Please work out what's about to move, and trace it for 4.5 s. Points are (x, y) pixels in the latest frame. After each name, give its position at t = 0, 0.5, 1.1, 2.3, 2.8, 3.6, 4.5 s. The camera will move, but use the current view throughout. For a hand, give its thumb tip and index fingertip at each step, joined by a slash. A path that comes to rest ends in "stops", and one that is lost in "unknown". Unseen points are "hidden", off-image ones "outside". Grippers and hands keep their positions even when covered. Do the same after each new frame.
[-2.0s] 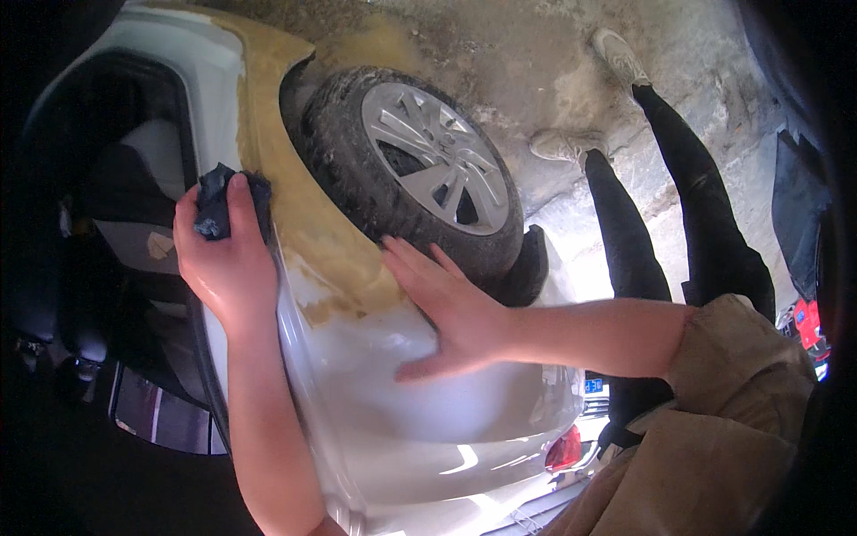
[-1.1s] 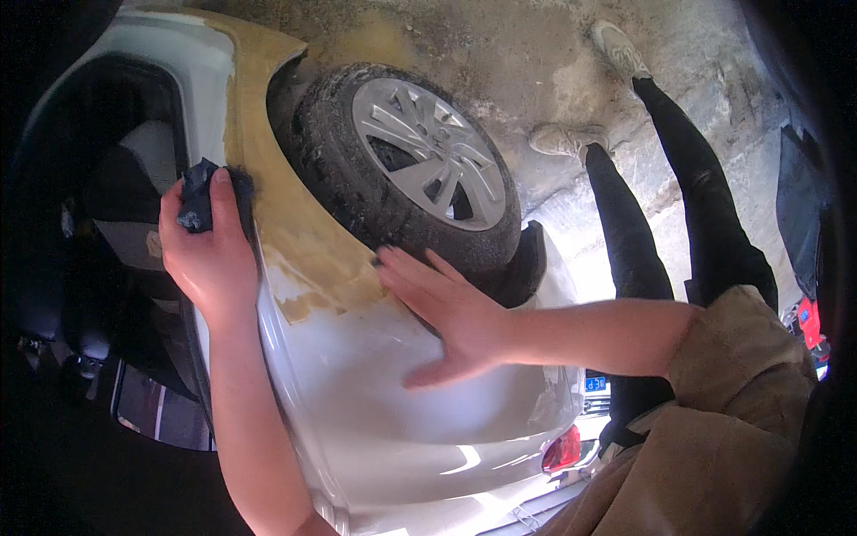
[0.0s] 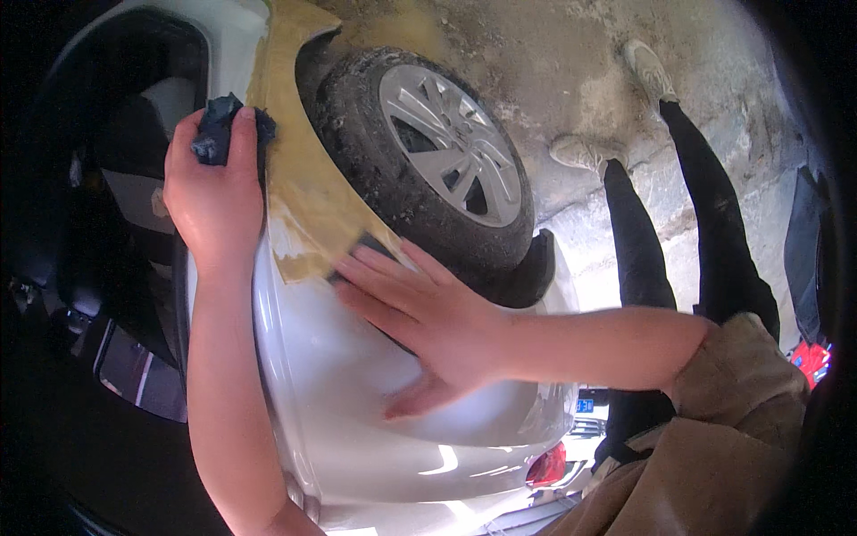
crumpled dark blue rag: (225, 130) (229, 122) (224, 122) (213, 120) (217, 105) (258, 269) (268, 349)
dark sanding block with sandpaper: (374, 281) (383, 280) (394, 278) (346, 294) (304, 232) (312, 229) hidden
left hand: (245, 114)/(213, 118) (248, 109)/(214, 111) (243, 110)/(208, 107) (228, 94)/(196, 105) (228, 80)/(207, 96) (276, 265)/(234, 243) (299, 344)/(267, 330)
right hand: (393, 408)/(344, 281) (397, 398)/(351, 281) (401, 371)/(355, 272) (380, 414)/(306, 302) (348, 384)/(281, 256) (323, 326)/(300, 205) (305, 301)/(291, 181)

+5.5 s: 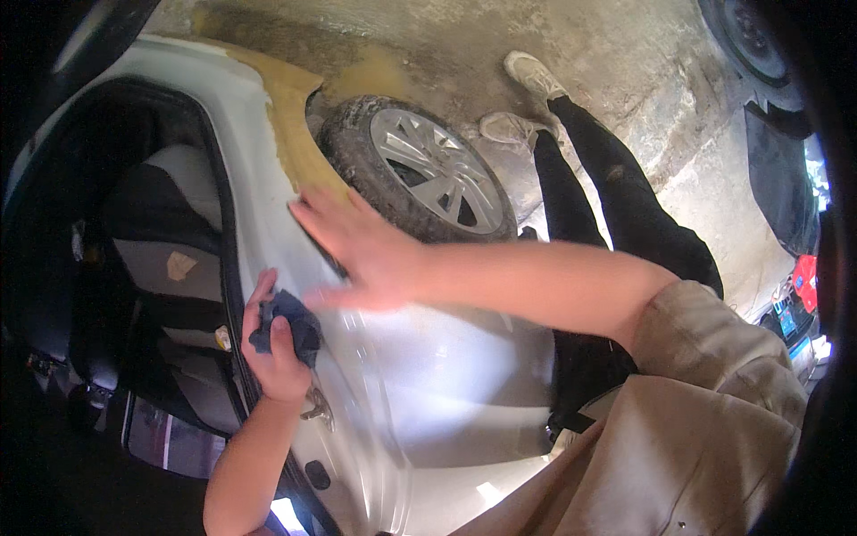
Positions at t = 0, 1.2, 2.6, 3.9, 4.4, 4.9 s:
crumpled dark blue rag: (289, 327) (294, 311) (291, 302) (287, 300) (286, 297) (285, 292)
dark sanding block with sandpaper: (325, 244) (360, 191) (348, 251) (393, 230) (439, 212) (409, 238)
left hand: (279, 312)/(275, 282) (280, 311)/(274, 280) (276, 302)/(269, 278) (271, 297)/(263, 275) (271, 293)/(265, 272) (267, 290)/(263, 270)
right hand: (328, 331)/(308, 218) (345, 202)/(360, 183) (323, 278)/(374, 257) (367, 188)/(397, 193) (410, 165)/(426, 187) (404, 238)/(407, 216)

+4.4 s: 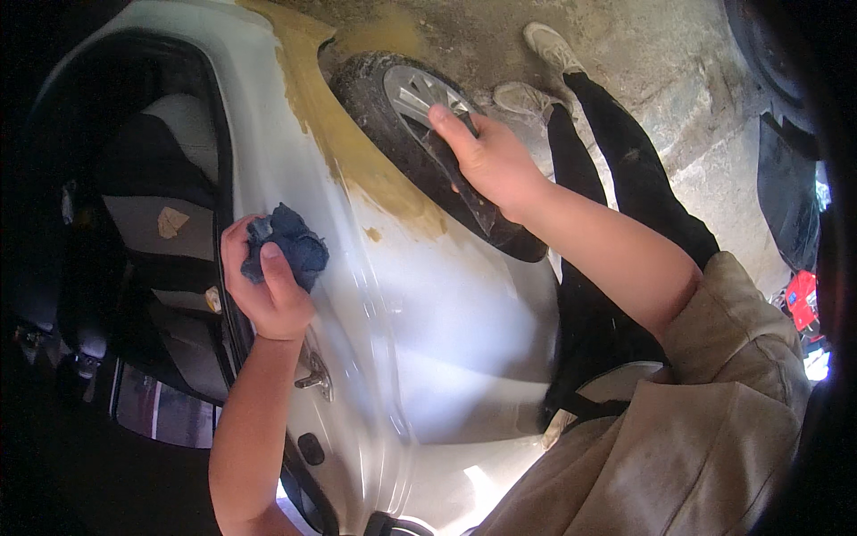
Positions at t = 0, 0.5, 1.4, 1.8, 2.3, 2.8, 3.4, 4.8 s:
dark sanding block with sandpaper: (458, 167) (428, 190) (383, 275) (368, 257) (415, 329) (376, 263) (463, 299) (365, 221)
left hand: (269, 244)/(262, 221) (264, 241)/(260, 220) (259, 238)/(258, 217) (259, 241)/(257, 219) (256, 242)/(255, 220) (252, 241)/(248, 221) (250, 240)/(245, 218) (272, 255)/(266, 231)
right hand: (433, 114)/(444, 142) (425, 188)/(426, 168) (403, 318)/(364, 250) (387, 296)/(355, 228) (400, 326)/(368, 262) (396, 311)/(367, 245) (447, 301)/(430, 240) (370, 284)/(345, 186)

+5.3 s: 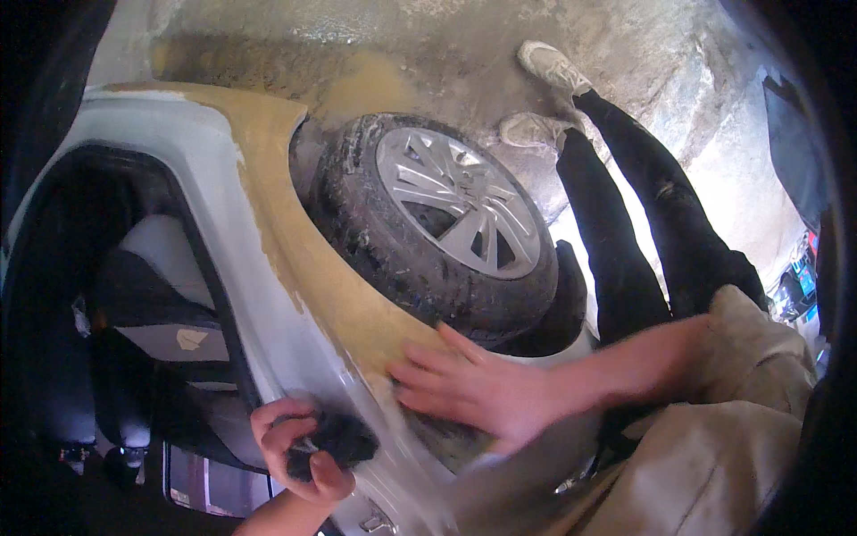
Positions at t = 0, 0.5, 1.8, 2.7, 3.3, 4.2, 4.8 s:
crumpled dark blue rag: (333, 442) (303, 382) (292, 428) (293, 416) (292, 414) (300, 414) (290, 398)
dark sanding block with sandpaper: (447, 426) (427, 417) (453, 409) (414, 358) (518, 413) (458, 446) (330, 315)
left hand: (325, 451)/(303, 424) (251, 392)/(268, 365) (279, 421)/(277, 405) (277, 407)/(273, 395) (279, 403)/(274, 390) (289, 399)/(278, 382) (282, 380)/(272, 366)
right hand: (433, 430)/(370, 358) (426, 441)/(356, 356) (446, 438)/(384, 348) (434, 425)/(402, 310) (497, 460)/(451, 365) (468, 487)/(398, 392) (384, 398)/(306, 283)

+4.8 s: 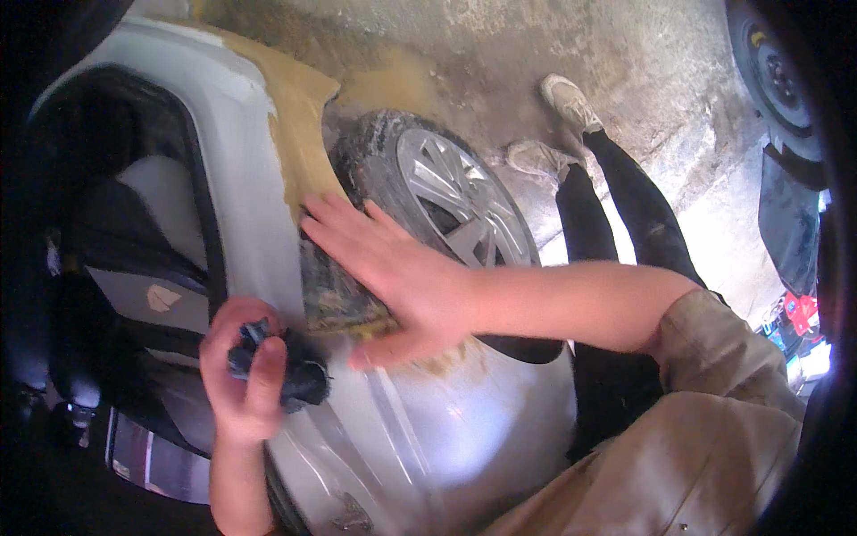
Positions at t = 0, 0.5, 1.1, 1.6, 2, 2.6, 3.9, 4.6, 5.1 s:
crumpled dark blue rag: (284, 366) (292, 369) (298, 372) (299, 367) (301, 368) (297, 366) (301, 382) (294, 381) (297, 375)
dark sanding block with sandpaper: (343, 283) (387, 345) (364, 255) (319, 211) (377, 321) (294, 161) (294, 167) (281, 130) (297, 167)
left hand: (280, 343)/(269, 328) (293, 354)/(274, 331) (303, 359)/(283, 338) (306, 355)/(284, 335) (307, 357)/(285, 335) (308, 354)/(285, 334) (314, 375)/(293, 354) (306, 375)/(291, 350) (309, 367)/(290, 346)
right hand: (380, 382)/(328, 243) (415, 418)/(333, 276) (385, 325)/(332, 206) (292, 255)/(307, 149) (356, 380)/(318, 226) (286, 239)/(288, 130) (280, 227)/(270, 125) (270, 199)/(269, 108) (293, 242)/(278, 129)

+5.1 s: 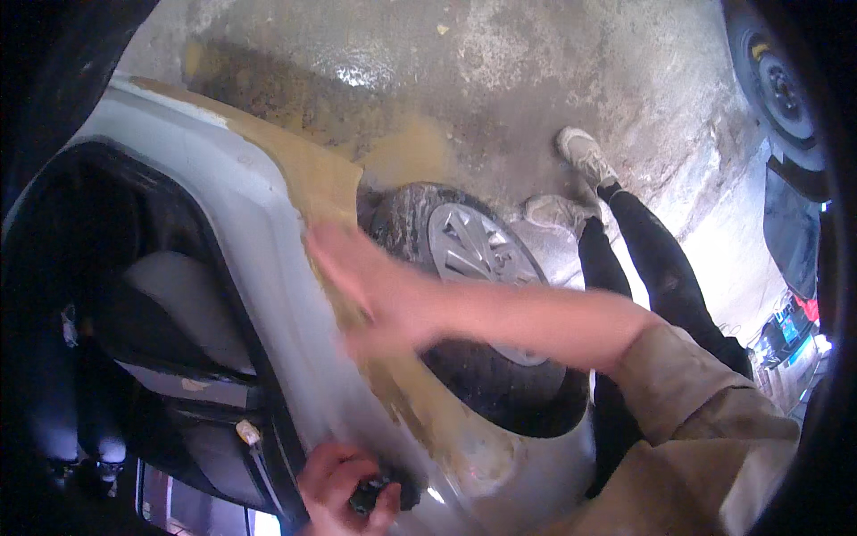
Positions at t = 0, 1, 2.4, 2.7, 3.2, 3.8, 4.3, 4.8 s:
crumpled dark blue rag: (379, 490) (378, 494) (373, 486) (378, 485) (367, 461) (370, 422) (375, 419) (376, 414)
dark sanding block with sandpaper: (345, 301) (367, 355) (322, 259) (371, 360) (376, 301) (384, 225) (498, 394) (478, 384)
left hand: (388, 483)/(367, 468) (395, 488)/(364, 436) (384, 479)/(361, 464) (386, 480)/(365, 464) (372, 448)/(354, 436) (367, 416)/(345, 396) (369, 417)/(350, 395) (369, 412)/(350, 387)
right hand: (354, 378)/(316, 256) (357, 398)/(294, 292) (319, 325)/(298, 228) (354, 393)/(307, 294) (317, 231)/(328, 198) (373, 253)/(370, 238) (465, 386)/(477, 367) (451, 395)/(485, 325)

